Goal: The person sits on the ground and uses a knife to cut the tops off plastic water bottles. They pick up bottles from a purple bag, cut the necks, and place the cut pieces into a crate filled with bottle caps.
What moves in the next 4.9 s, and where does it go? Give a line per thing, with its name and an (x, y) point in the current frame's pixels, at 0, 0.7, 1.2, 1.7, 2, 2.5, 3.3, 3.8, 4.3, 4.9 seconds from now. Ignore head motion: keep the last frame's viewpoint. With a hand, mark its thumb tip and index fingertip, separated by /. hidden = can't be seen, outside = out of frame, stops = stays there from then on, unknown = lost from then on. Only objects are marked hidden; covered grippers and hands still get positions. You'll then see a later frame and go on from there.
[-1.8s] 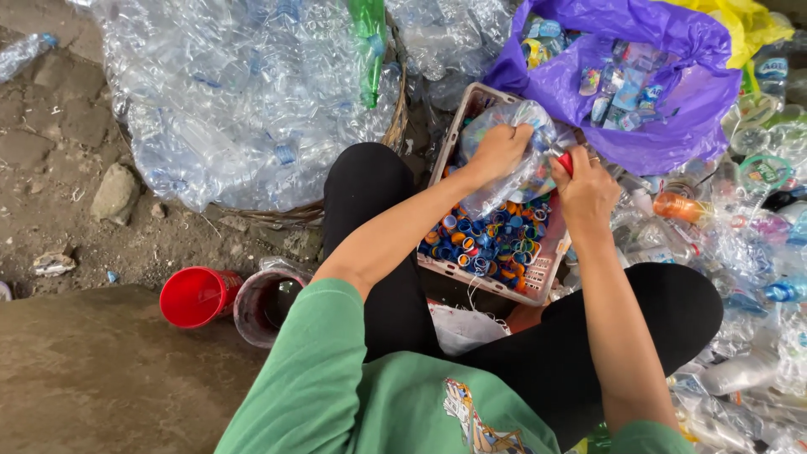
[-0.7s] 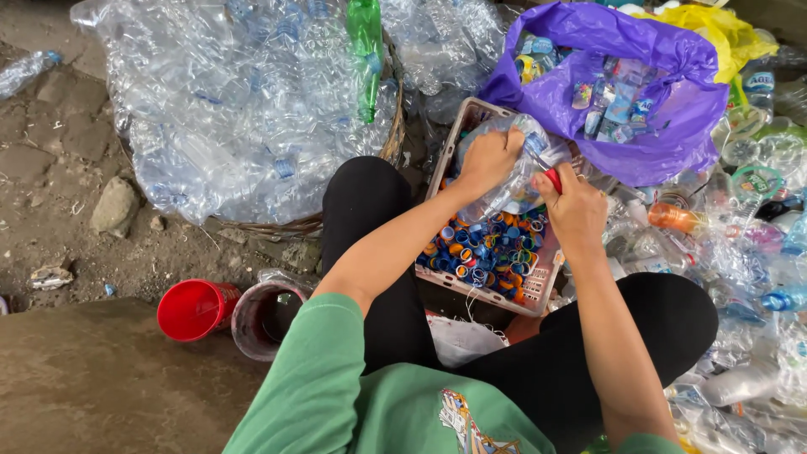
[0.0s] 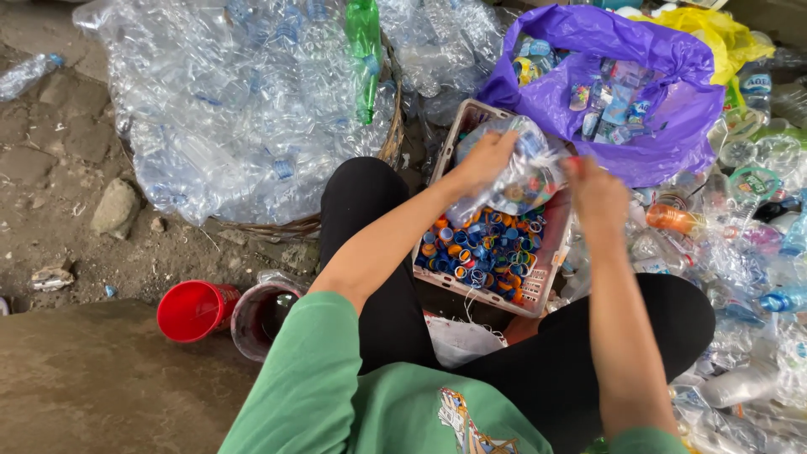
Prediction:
red utility knife: (571, 168) (583, 166) (558, 164) (553, 169) (552, 163) (552, 167) (551, 174) (556, 171) (557, 171) (566, 172)
left hand: (523, 136)/(519, 163) (523, 140)/(518, 173) (515, 131)/(507, 156) (514, 128)/(503, 154) (516, 126)/(505, 155) (508, 117)/(509, 154) (516, 125)/(504, 149) (512, 123)/(501, 149) (512, 123)/(502, 150) (531, 130)/(516, 155)
right hand: (561, 162)/(585, 173) (541, 163)/(551, 159) (565, 160)/(560, 137) (547, 169)/(549, 138) (546, 164)/(556, 126) (544, 155)/(550, 134) (564, 160)/(539, 191) (543, 168)/(559, 171) (541, 168)/(561, 174) (550, 169)/(570, 176)

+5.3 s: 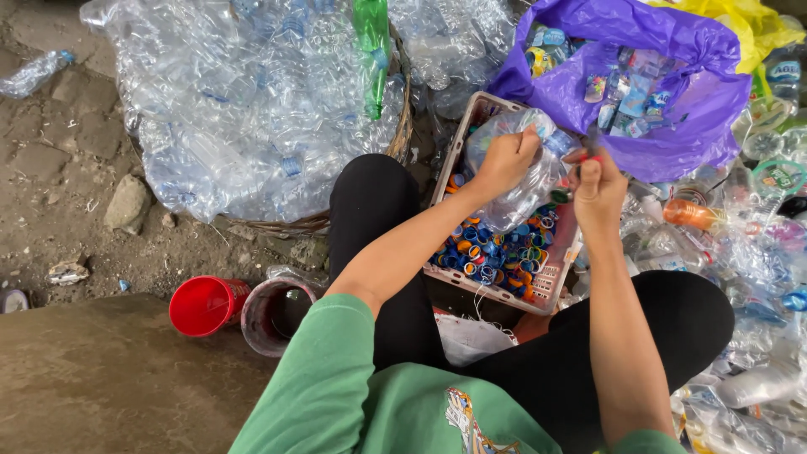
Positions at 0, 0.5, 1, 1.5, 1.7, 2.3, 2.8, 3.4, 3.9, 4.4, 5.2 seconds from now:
red utility knife: (590, 161) (600, 170) (587, 169) (610, 179) (676, 177) (596, 160) (591, 162) (572, 163) (568, 164) (570, 161) (605, 172)
small crumpled clear plastic bottle: (523, 187) (521, 188) (521, 184) (522, 176) (513, 175) (523, 186) (515, 154) (505, 145) (500, 138) (508, 144) (526, 156)
left hand: (540, 134)/(534, 163) (534, 136)/(522, 162) (531, 137)/(516, 157) (552, 158)/(536, 156) (532, 129)/(519, 162) (553, 139)/(553, 163) (532, 161)/(543, 124) (518, 141)/(536, 116) (514, 129)/(536, 105) (523, 136)/(547, 119) (547, 158)/(565, 155)
right hand: (588, 159)/(568, 162) (563, 158)/(571, 160) (557, 161)/(568, 166) (598, 158)/(600, 169) (659, 156)/(656, 158) (551, 162)/(567, 139) (593, 159)/(602, 127) (571, 171)/(571, 137) (570, 170)/(565, 144) (572, 164)/(572, 142) (575, 185)/(579, 170)

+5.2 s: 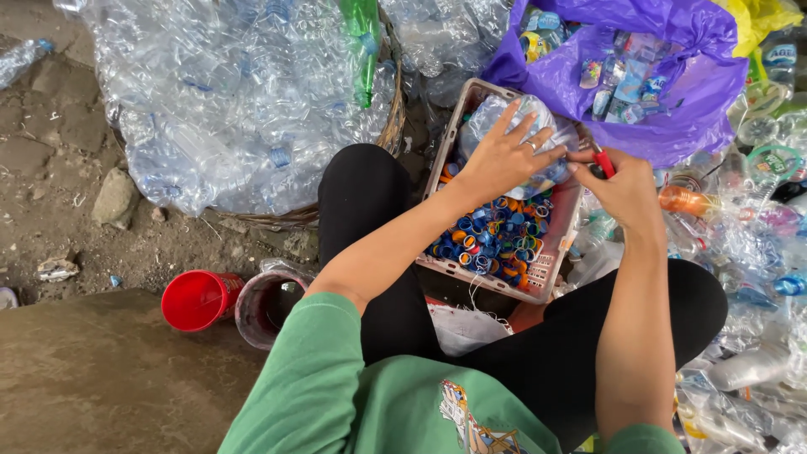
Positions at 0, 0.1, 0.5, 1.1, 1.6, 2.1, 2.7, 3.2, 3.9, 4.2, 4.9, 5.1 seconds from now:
red utility knife: (603, 160) (600, 161) (609, 158) (597, 161) (599, 153) (639, 154) (571, 156) (570, 158) (594, 140) (561, 165) (548, 152) (550, 156)
small crumpled clear plastic bottle: (523, 145) (524, 146) (523, 146) (523, 140) (519, 148) (516, 165) (509, 153) (518, 168) (491, 160) (497, 162) (497, 157) (497, 154)
left hand: (544, 147)/(563, 144) (543, 147)/(561, 144) (547, 145)/(570, 143) (524, 134)/(558, 113) (509, 154)/(542, 127) (544, 167)/(541, 129) (520, 106)/(520, 120) (530, 118)/(524, 145) (504, 118)/(501, 147) (517, 117)/(510, 140) (511, 116)/(506, 134) (511, 116)/(507, 134)
right hand: (573, 174)/(577, 159) (572, 173)/(576, 163) (581, 168)/(583, 162) (574, 154)/(575, 158) (551, 153)/(585, 118) (604, 154)/(605, 149) (563, 153)/(567, 139) (552, 150)/(573, 129) (605, 133)/(600, 135) (550, 165)/(564, 112) (545, 152)/(538, 119) (539, 148)/(536, 115)

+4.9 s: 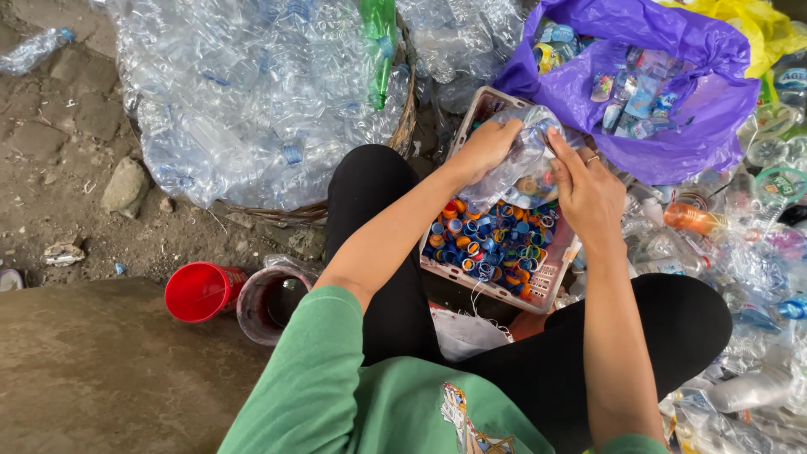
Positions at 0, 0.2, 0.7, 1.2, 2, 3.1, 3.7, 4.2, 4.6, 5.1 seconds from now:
red utility knife: (559, 161) (561, 165) (566, 173) (573, 168) (584, 162) (555, 144) (647, 162) (712, 109) (672, 114) (560, 190)
small crumpled clear plastic bottle: (507, 164) (507, 161) (508, 161) (506, 161) (509, 157) (520, 155) (527, 168) (514, 164) (521, 157) (517, 157)
left hand: (523, 124)/(517, 142) (523, 124)/(518, 141) (523, 121)/(516, 140) (527, 125)/(519, 144) (524, 116)/(519, 133) (534, 126)/(535, 152) (535, 124)/(519, 166) (533, 137)/(518, 156) (535, 129)/(531, 151) (520, 120)/(515, 153)
right hand: (555, 161)/(550, 128) (550, 157)/(548, 124) (572, 152)/(572, 119) (553, 159)/(548, 126) (593, 148)/(585, 129) (561, 152)/(566, 116) (683, 127)/(664, 133) (704, 91)/(700, 99) (642, 99)/(646, 97) (531, 177)/(547, 186)

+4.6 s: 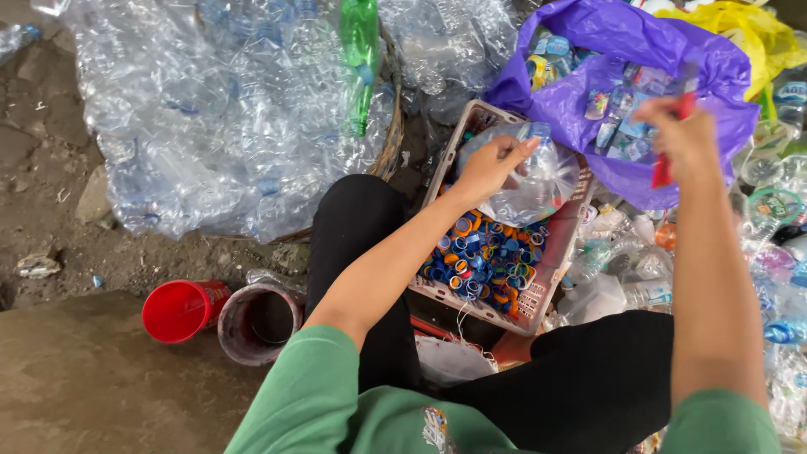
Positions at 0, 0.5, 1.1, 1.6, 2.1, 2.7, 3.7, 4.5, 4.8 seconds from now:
red utility knife: (675, 126) (556, 204) (558, 78) outside (703, 375) (712, 328) (583, 235) (571, 201) (574, 196)
large clear plastic bottle with blue neck: hidden hidden hidden hidden outside outside (518, 188) (505, 204) (504, 206)
left hand: (532, 143)/(528, 163) (516, 132)/(511, 163) (503, 188)/(478, 186) (503, 211)/(479, 199) (491, 216)/(470, 201) (483, 219)/(459, 207) (525, 123)/(527, 128) (531, 152)/(525, 180) (533, 155)/(524, 180)
right hand: (643, 109)/(648, 107) (527, 190)/(543, 199) (533, 56)/(553, 55) outside (711, 354)/(713, 357) (717, 307)/(722, 308) (554, 244)/(546, 223) (552, 199)/(570, 187) (558, 196)/(577, 193)

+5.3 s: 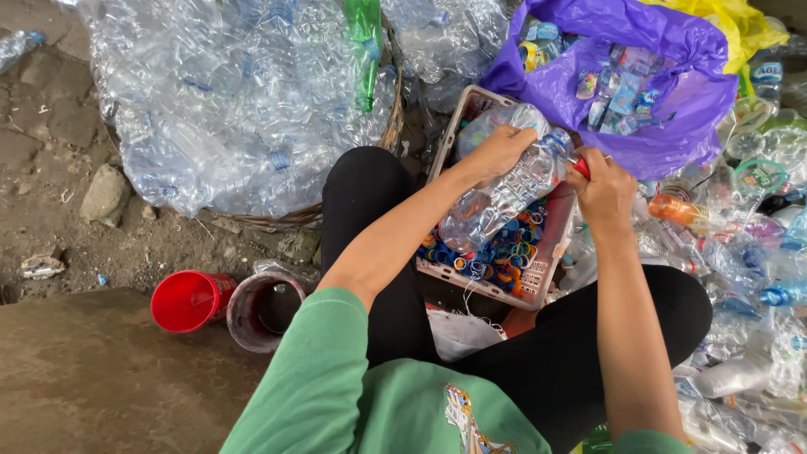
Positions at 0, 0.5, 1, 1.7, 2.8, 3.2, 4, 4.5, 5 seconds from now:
red utility knife: (580, 166) (611, 159) (594, 170) (574, 163) (573, 179) (571, 170) (571, 160) stops
right hand: (558, 170)/(581, 154) (593, 156)/(592, 155) (574, 159)/(576, 159) (575, 163)/(571, 136) (574, 168)/(552, 186) (571, 168)/(568, 145) stops

